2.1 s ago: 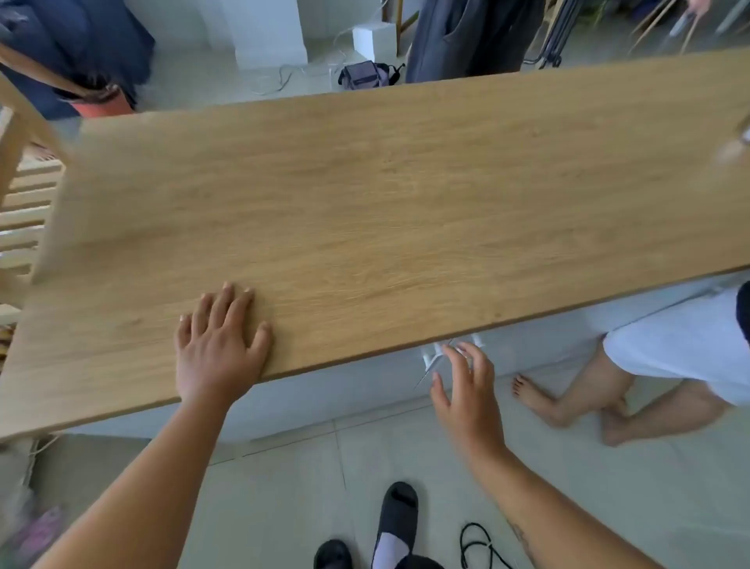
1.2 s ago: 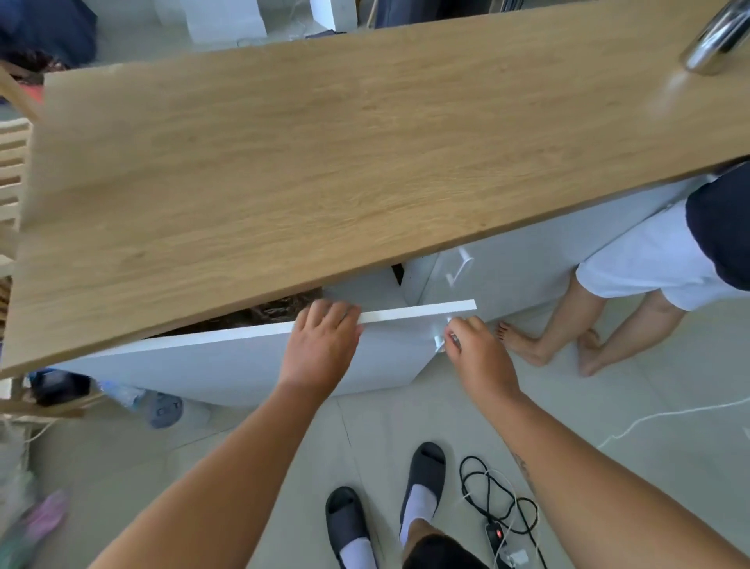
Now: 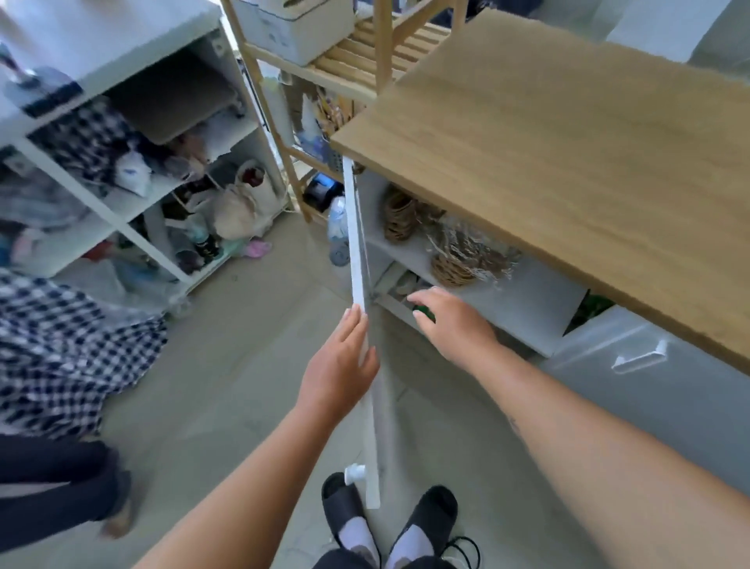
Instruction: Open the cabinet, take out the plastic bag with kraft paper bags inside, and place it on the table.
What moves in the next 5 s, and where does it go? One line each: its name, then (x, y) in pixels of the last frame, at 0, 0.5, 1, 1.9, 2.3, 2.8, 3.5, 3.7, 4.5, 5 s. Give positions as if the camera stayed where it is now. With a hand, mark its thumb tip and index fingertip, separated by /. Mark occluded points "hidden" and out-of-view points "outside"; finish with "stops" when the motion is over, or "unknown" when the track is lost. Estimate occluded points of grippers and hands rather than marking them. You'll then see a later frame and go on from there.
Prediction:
white cabinet door: (366, 323) (274, 324) (241, 310) (343, 232) stops
large plastic pack of kraft paper bags: (469, 250) (469, 250) (469, 250) (469, 250) (469, 250) (462, 253) (456, 259) (454, 266) (430, 269) (406, 278)
left hand: (369, 347)/(364, 314) (237, 333)/(239, 301) (207, 302)/(195, 269) (376, 253)/(375, 240) (407, 249)/(407, 243) (438, 238)/(427, 255) (437, 261)/(428, 275) (429, 275)/(421, 287) (393, 271)/(396, 267) (366, 281)/(368, 283)
right hand: (417, 311)/(409, 300) (298, 285)/(255, 263) (248, 279)/(225, 240) (437, 263)/(441, 262) (477, 267)/(478, 269) (493, 264)/(491, 289) (459, 306)/(461, 309) (447, 318)/(448, 321) (457, 278)/(450, 291) (440, 295)/(431, 300)

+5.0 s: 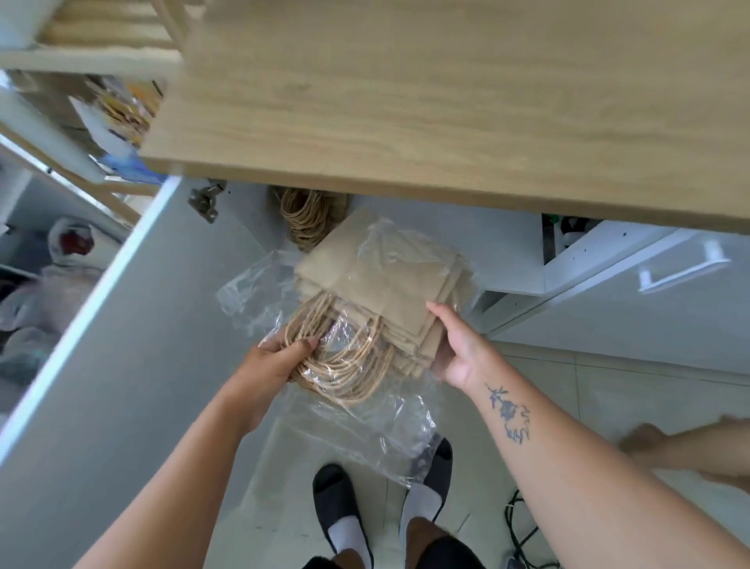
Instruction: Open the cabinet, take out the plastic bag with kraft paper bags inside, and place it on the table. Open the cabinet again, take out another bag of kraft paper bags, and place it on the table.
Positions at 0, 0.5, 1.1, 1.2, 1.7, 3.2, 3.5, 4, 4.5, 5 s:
large plastic pack of kraft paper bags: (369, 307) (347, 395) (390, 154) (416, 119) (529, 10) (562, 10) outside outside outside outside
left hand: (319, 341)/(324, 342) (175, 537)/(196, 515) (249, 218)/(248, 227) (310, 144)/(310, 159) outside/(460, 4) outside outside outside outside (447, 140)/(423, 103)
right hand: (421, 304)/(410, 313) (427, 440)/(416, 413) (476, 123)/(465, 149) (507, 84)/(497, 111) outside outside outside outside outside (524, 135)/(523, 95)

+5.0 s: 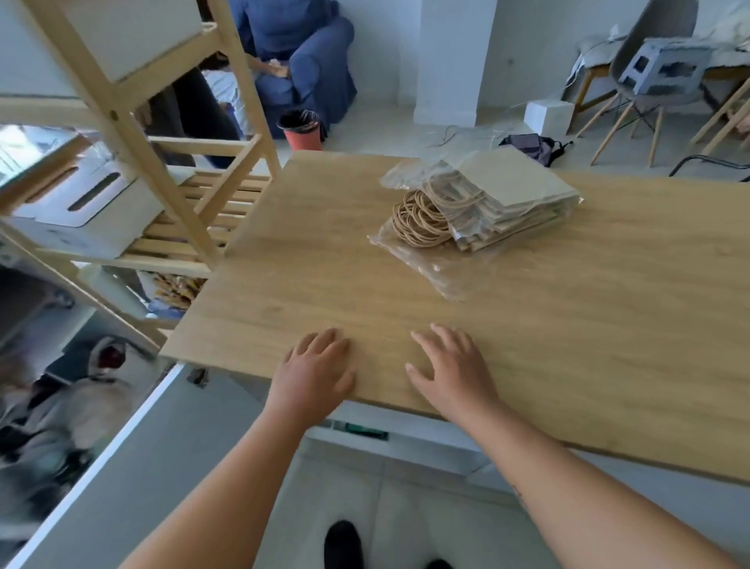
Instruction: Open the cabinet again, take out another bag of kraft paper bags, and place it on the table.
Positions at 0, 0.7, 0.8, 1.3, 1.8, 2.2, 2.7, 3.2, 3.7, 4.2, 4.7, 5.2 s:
small plastic pack of kraft paper bags: hidden (262, 386) (262, 386) (262, 386) (285, 356) (278, 373) (274, 397) (282, 399) (293, 426) (241, 513) (166, 516) (265, 297)
left hand: (354, 365)/(346, 331) (255, 464)/(255, 418) (240, 470)/(238, 422) (264, 410)/(252, 394) (279, 366)/(285, 369) (275, 401)/(273, 401) (272, 434)/(241, 413) (246, 392)/(260, 390) (282, 423)/(271, 414) (229, 515)/(217, 494) (131, 524)/(127, 478) (241, 291)/(224, 285)
right hand: (408, 364)/(415, 330) (320, 465)/(323, 437) (306, 475)/(310, 444) (302, 392)/(315, 380) (313, 351)/(319, 363) (318, 360)/(327, 372) (293, 387)/(298, 398) (302, 391)/(301, 403) (306, 424)/(323, 423) (257, 518)/(298, 501) (169, 534)/(249, 485) (277, 291)/(315, 300)

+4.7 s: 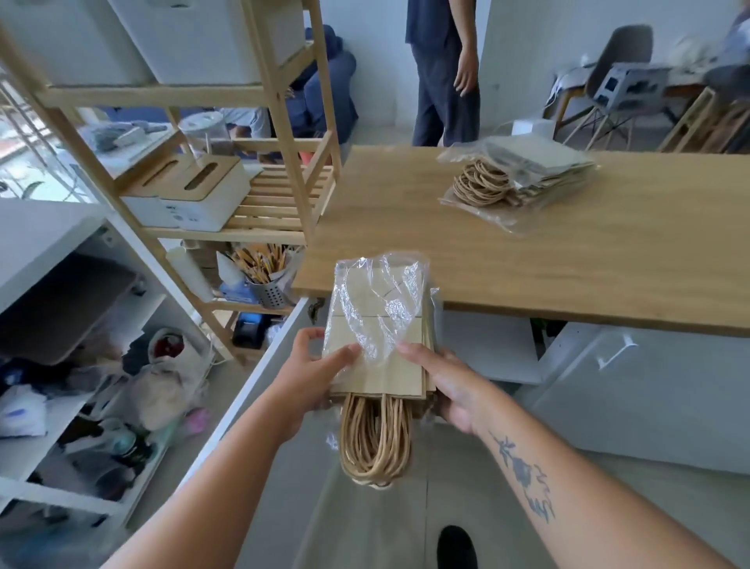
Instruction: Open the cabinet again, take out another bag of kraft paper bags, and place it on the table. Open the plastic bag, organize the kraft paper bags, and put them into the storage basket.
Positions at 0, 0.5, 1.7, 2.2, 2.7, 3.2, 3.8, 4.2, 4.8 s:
small plastic pack of kraft paper bags: (380, 343) (399, 221) (374, 143) (371, 127) (372, 133) (374, 145) (372, 151) stops
loose stack of kraft paper bags: hidden hidden hidden hidden (374, 128) (386, 108) (432, 121) (437, 152) (427, 176)
left hand: (362, 344)/(335, 332) (389, 212)/(364, 216) (364, 127)/(348, 134) (343, 145)/(340, 154) (352, 200)/(342, 198) (378, 163)/(354, 130) (424, 137)/(421, 119) (423, 174)/(419, 162) (421, 196)/(413, 176)
right hand: (390, 348)/(406, 350) (411, 213)/(425, 230) (384, 125)/(396, 140) (362, 161)/(369, 150) (376, 166)/(380, 165) (398, 135)/(408, 126) (446, 75)/(452, 83) (431, 93)/(433, 98) (444, 128)/(457, 130)

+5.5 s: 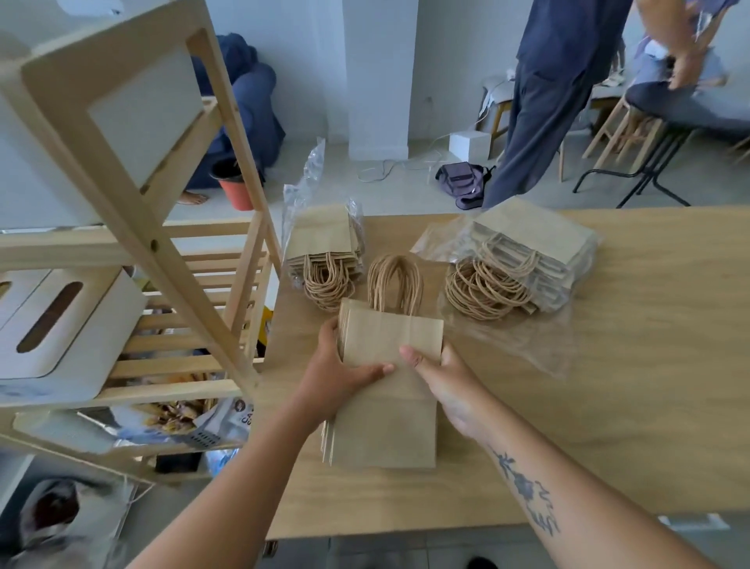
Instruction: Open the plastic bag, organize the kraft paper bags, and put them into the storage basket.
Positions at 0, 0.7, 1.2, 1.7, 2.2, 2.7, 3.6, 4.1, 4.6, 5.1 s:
loose stack of kraft paper bags: (387, 378) (398, 423) (430, 429) (396, 452) (430, 442) (439, 440) (444, 442) (440, 442) (430, 439) (389, 438)
left hand: (393, 368)/(348, 319) (367, 388)/(353, 355) (412, 403)/(396, 361) (375, 428)/(345, 386) (446, 428)/(421, 374) (443, 427)/(411, 374) (438, 426)/(409, 375) (395, 407)/(365, 366) (350, 415)/(307, 390) (378, 388)/(312, 389)
right hand: (397, 348)/(411, 341) (430, 388)/(447, 359) (484, 413)/(507, 371) (407, 460)/(422, 397) (487, 439)/(496, 388) (486, 456)/(490, 401) (500, 454)/(504, 400) (530, 438)/(525, 401) (518, 448)/(514, 406) (406, 443)/(412, 394)

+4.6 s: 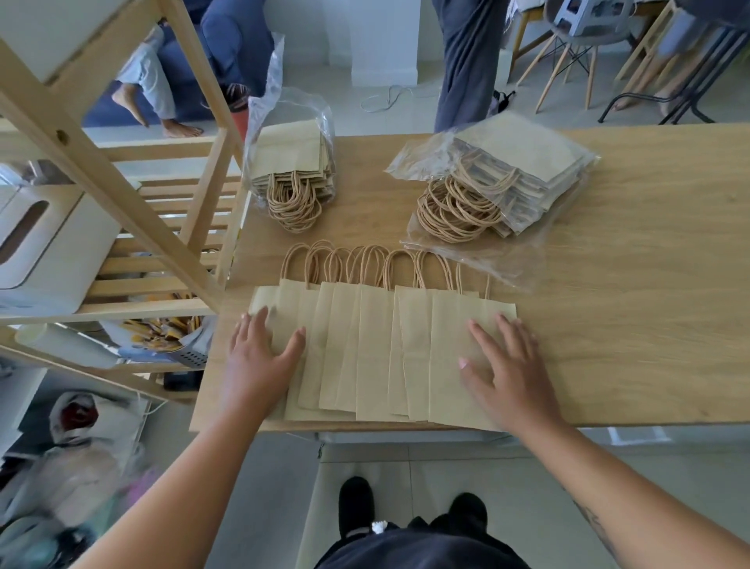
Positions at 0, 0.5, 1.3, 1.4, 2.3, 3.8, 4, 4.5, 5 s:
loose stack of kraft paper bags: (381, 352) (339, 350) (356, 342) (356, 329) (360, 294) (371, 300) (374, 303) (367, 280) outside
left hand: (302, 327)/(264, 305) (325, 300)/(271, 305) (336, 302)/(325, 299) (334, 292)/(323, 284) (357, 294)/(315, 217) (350, 302)/(324, 247) (337, 285)/(300, 187) (320, 247)/(353, 198) outside
right hand: (464, 361)/(471, 326) (354, 354)/(366, 311) (376, 299)/(399, 281) (375, 289)/(399, 263) (382, 306)/(402, 259) (388, 307)/(408, 267) (387, 310)/(386, 257) (380, 299)/(384, 264) (288, 44)/outside

